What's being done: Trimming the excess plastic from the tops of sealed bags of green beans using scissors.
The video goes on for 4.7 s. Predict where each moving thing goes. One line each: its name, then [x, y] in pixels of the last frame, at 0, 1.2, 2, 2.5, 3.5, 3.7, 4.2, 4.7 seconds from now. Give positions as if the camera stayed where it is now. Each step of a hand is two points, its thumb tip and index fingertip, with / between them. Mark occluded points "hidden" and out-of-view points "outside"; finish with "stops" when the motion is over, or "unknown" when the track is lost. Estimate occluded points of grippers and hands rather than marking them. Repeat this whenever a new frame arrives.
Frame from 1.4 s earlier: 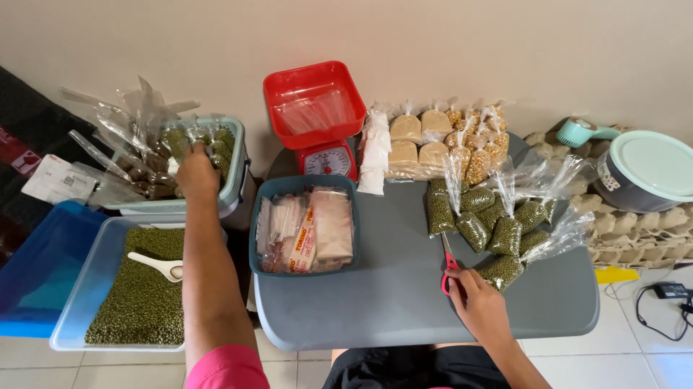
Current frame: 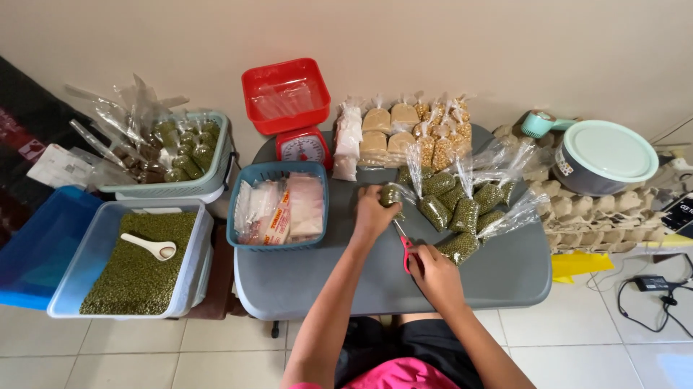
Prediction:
small bag of green beans: [391, 198] [390, 252] [394, 258] [393, 262] [390, 257] [388, 253] [401, 241] [383, 238]
left hand: [401, 207]/[384, 190] [389, 227]/[386, 222] [396, 236]/[393, 235] [397, 239]/[394, 236] [394, 234]/[396, 235] [391, 230]/[394, 232] [377, 223]/[382, 216] [374, 230]/[369, 211]
right hand: [409, 257]/[411, 254] [381, 215]/[384, 217] [389, 191]/[377, 193] [392, 180]/[380, 190] [393, 178]/[391, 169] [398, 210]/[403, 195] [389, 249]/[409, 232] [395, 254]/[397, 235]

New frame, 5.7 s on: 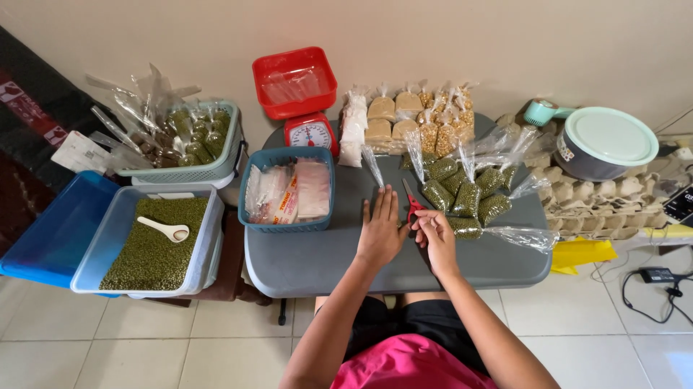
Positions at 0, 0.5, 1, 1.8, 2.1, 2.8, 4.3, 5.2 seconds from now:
left hand: [411, 226]/[395, 193] [403, 224]/[375, 186] [413, 232]/[399, 197] [407, 228]/[399, 197] [409, 223]/[394, 198] [365, 212]/[363, 199] [387, 197]/[375, 197] [378, 202]/[387, 180]
right hand: [422, 220]/[416, 213] [422, 218]/[415, 214] [422, 217]/[415, 213] [422, 217]/[415, 215] [422, 217]/[415, 214] [423, 217]/[415, 214] [410, 219]/[419, 214] [428, 211]/[434, 203]

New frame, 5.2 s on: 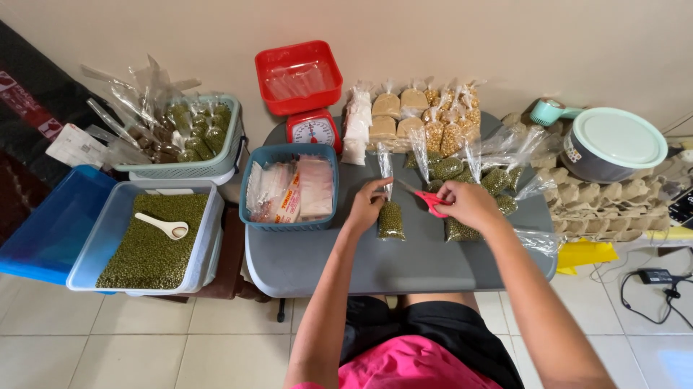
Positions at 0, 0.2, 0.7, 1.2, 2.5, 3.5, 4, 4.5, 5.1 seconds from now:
red-handled scissors: [427, 198] [428, 197] [417, 188] [417, 188] [413, 209] [415, 197] stops
small bag of green beans: [390, 220] [391, 221] [391, 220] [392, 221] [392, 219] hidden hidden [385, 192] [386, 193]
strip of clear plastic: hidden hidden hidden [390, 164] [302, 45] hidden hidden hidden hidden
left hand: [383, 200]/[393, 177] [382, 201]/[394, 176] [382, 198]/[395, 174] [382, 199]/[396, 175] [283, 66]/[293, 58] [415, 225]/[408, 191] [411, 217]/[398, 184] [383, 204]/[375, 181] [387, 200]/[385, 176]
right hand: [434, 210]/[440, 202] [438, 206]/[439, 201] [425, 195]/[428, 191] [424, 192]/[426, 190] [419, 220]/[420, 213] [416, 218]/[418, 216] [412, 219]/[411, 207] stops

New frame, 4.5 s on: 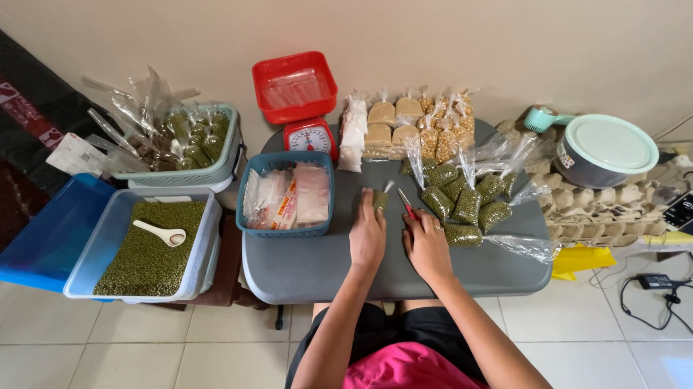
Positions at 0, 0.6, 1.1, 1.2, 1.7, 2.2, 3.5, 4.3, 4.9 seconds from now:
small bag of green beans: [380, 202] [381, 203] [380, 205] [380, 205] [379, 207] [381, 198] [192, 130] [207, 151] [207, 155]
left hand: [378, 214]/[370, 191] [382, 210]/[380, 186] [399, 217]/[384, 192] [399, 217]/[385, 191] [393, 212]/[368, 196] [397, 205]/[385, 184] [207, 133]/[193, 126] [211, 157]/[205, 147] [260, 157]/[247, 140]

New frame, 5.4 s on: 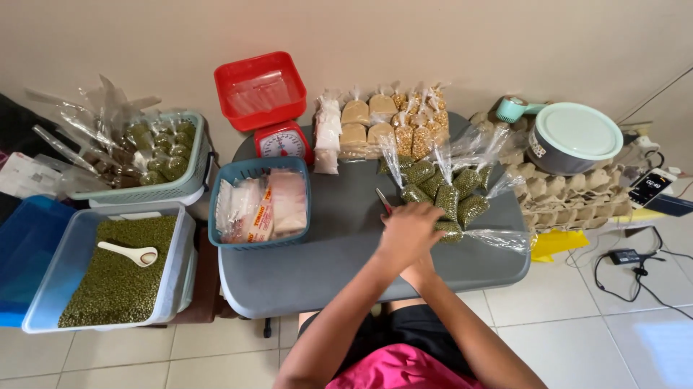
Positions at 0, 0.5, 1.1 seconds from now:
small bag of green beans: [449, 231] [453, 218] [373, 222]
left hand: [442, 233]/[443, 215] [460, 233]/[453, 207] [369, 203]/[367, 214]

